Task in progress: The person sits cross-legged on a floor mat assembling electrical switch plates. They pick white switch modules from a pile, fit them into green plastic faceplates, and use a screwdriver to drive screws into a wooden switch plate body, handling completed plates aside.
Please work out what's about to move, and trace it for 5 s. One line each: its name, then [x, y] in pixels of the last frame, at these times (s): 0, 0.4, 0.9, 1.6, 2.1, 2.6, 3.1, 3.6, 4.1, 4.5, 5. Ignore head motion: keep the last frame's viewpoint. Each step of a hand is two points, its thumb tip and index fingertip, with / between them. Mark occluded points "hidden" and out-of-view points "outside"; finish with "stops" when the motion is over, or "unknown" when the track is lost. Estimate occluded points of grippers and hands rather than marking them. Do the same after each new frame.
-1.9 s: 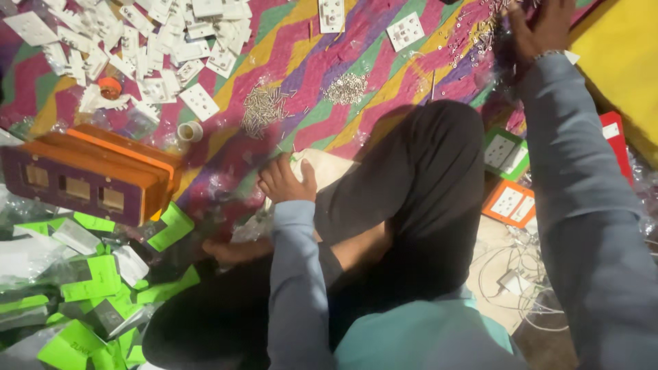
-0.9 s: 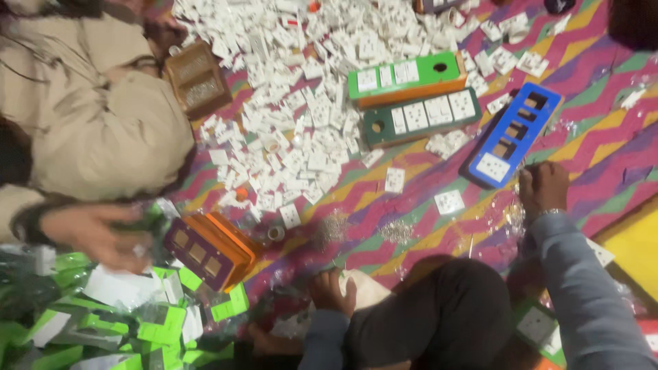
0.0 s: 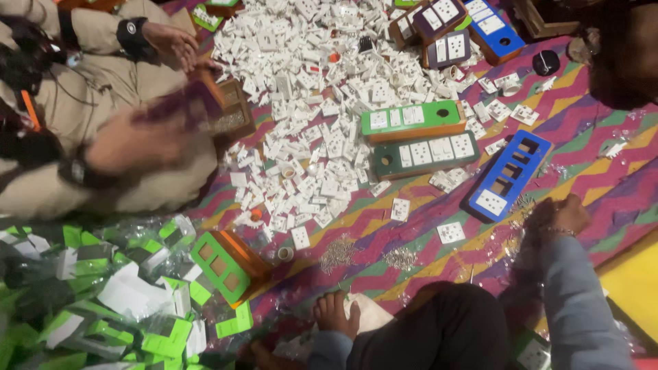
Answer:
left hand: [356, 304]/[345, 292] [365, 300]/[352, 288] [377, 305]/[362, 291] [388, 309]/[372, 291] [387, 304]/[372, 294] [387, 305]/[370, 290] [381, 304]/[363, 286] [366, 301]/[349, 281] [323, 360]/[308, 342] outside outside
right hand: [572, 186]/[558, 196] [568, 167]/[569, 194] [358, 207]/[366, 222] [334, 254]/[341, 253] [359, 231]/[359, 227] unknown

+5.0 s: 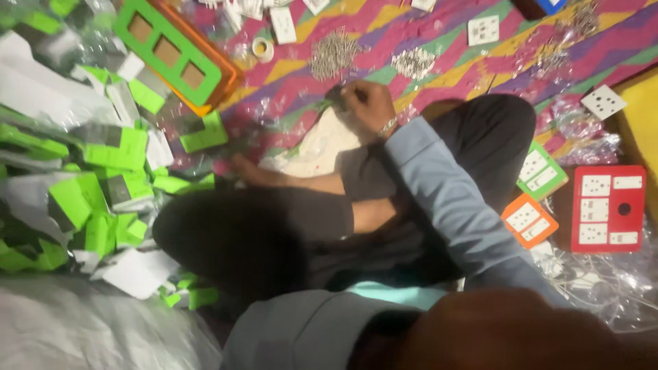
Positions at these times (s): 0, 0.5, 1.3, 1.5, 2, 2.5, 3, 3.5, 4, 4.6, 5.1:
left hand: outside [527, 243]/[531, 179] [321, 242]/[404, 174] [289, 240]/[346, 182] [280, 163]/[259, 134] [312, 181]/[298, 156] [332, 185]/[323, 160] [327, 180]/[317, 166] [400, 197]/[385, 166] [309, 106]/[298, 100] unknown
right hand: [345, 93]/[345, 92] [344, 96]/[344, 97] [348, 91]/[349, 93] [350, 103]/[351, 103] [341, 107]/[341, 106] [425, 105]/[430, 88] [421, 76]/[438, 70] [396, 84]/[403, 74] [400, 86]/[401, 82] [417, 76]/[423, 67] [419, 79]/[426, 71]

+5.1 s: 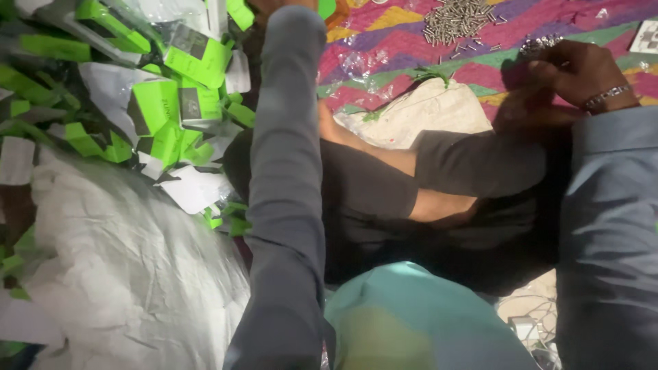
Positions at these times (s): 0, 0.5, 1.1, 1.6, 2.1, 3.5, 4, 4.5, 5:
green three-slot faceplate: hidden hidden [441, 49] [442, 99] [451, 140] [468, 144] [413, 113] [412, 108] [418, 85]
orange-sided wooden switch box: hidden hidden [468, 53] [457, 78] [443, 123] [456, 103] [405, 119] [401, 114] [435, 104]
right hand: [536, 66]/[546, 59] [526, 59]/[536, 52] [464, 111]/[492, 62] [478, 104]/[474, 81] [488, 120]/[478, 99] [526, 124]/[514, 101] [447, 91]/[438, 78] [440, 81]/[441, 65] [522, 38]/[481, 44]

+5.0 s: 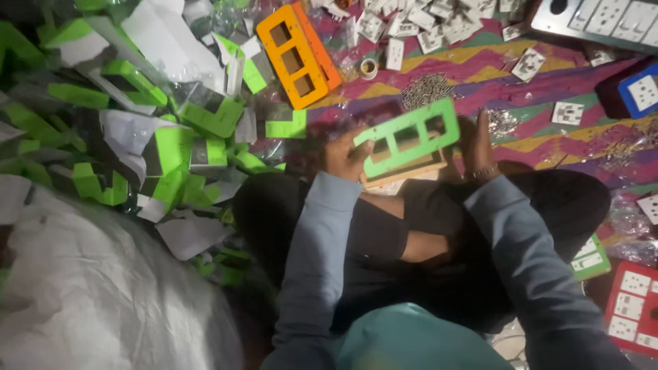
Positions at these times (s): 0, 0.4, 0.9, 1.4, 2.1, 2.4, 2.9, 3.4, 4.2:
green three-slot faceplate: [407, 138] [400, 106] [401, 105] [404, 110] [406, 118] [403, 128] [409, 148] stops
white socket module: hidden hidden [477, 47] [443, 110] [385, 149] [391, 150] [386, 160] [383, 156] [389, 157]
left hand: [371, 145]/[366, 129] [360, 132]/[354, 114] [362, 131]/[356, 115] [368, 134]/[363, 118] [361, 151]/[364, 144] [386, 153]/[373, 139] [380, 154]/[369, 139] [396, 156]/[380, 135] [388, 158]/[378, 135]
right hand: [474, 110]/[443, 115] [386, 47]/[408, 25] [481, 38]/[486, 40] [453, 126]/[451, 127] [395, 163]/[393, 165] [392, 172]/[396, 178] [449, 110]/[451, 109] [460, 91]/[453, 93] [475, 113]/[474, 115]

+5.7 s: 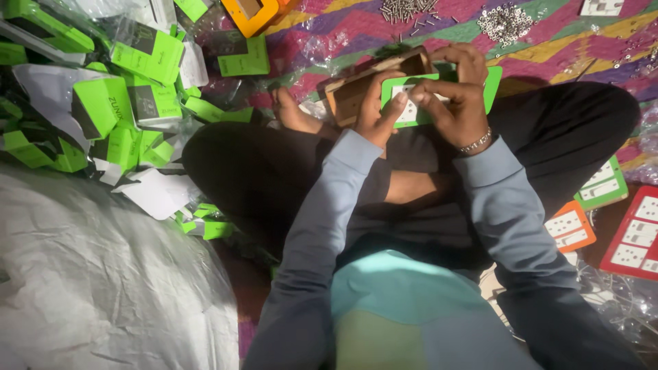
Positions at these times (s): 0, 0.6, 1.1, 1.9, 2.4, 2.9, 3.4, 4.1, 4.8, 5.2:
green three-slot faceplate: [440, 95] [425, 94] [413, 97] [404, 119] [400, 112] [363, 115] [374, 118] [374, 134] [398, 133] [403, 139]
white socket module: [404, 104] [395, 102] [383, 101] [367, 93] [364, 92] [360, 98] [367, 98] [392, 114] [402, 119] [403, 121]
left hand: [405, 96]/[403, 74] [390, 91]/[391, 73] [379, 83]/[380, 71] [370, 81]/[369, 61] [367, 80]/[367, 65] [358, 85]/[370, 71] [359, 83]/[371, 70] [384, 105]/[401, 100] [396, 109]/[407, 105] [401, 116]/[408, 104]
right hand: [415, 98]/[415, 93] [404, 88]/[414, 65] [390, 90]/[399, 75] [420, 122]/[397, 72] [419, 106]/[405, 78] [490, 25]/[499, 18] [498, 27]/[507, 25] [409, 103]/[407, 95] [412, 102]/[414, 102] [414, 97]/[413, 93]

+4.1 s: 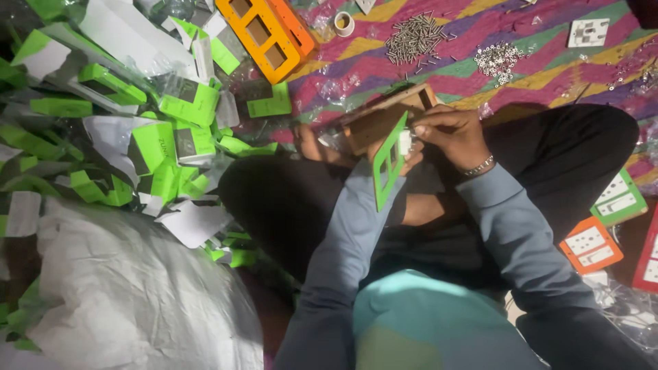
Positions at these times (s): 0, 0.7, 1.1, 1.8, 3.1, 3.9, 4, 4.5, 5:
green three-slot faceplate: [389, 162] [412, 161] [416, 166] [414, 169] [467, 170] [427, 89] [399, 83] [406, 84] [406, 83]
white socket module: [404, 143] [415, 148] [416, 150] [417, 148] [423, 167] [421, 133] [408, 120] [414, 124] [414, 122]
left hand: [396, 135]/[413, 130] [408, 138]/[418, 134] [413, 145]/[419, 133] [424, 157]/[420, 132] [426, 169]/[415, 129] [419, 136]/[417, 109] [409, 124]/[404, 100] [413, 121]/[404, 102] [416, 121]/[405, 104]
right hand: [420, 132]/[418, 125] [423, 131]/[425, 131] [425, 127]/[423, 122] [429, 126]/[420, 116] [422, 122]/[417, 115] [477, 55]/[477, 61] [467, 84]/[467, 91] [438, 118]/[438, 122] [435, 118]/[439, 124]

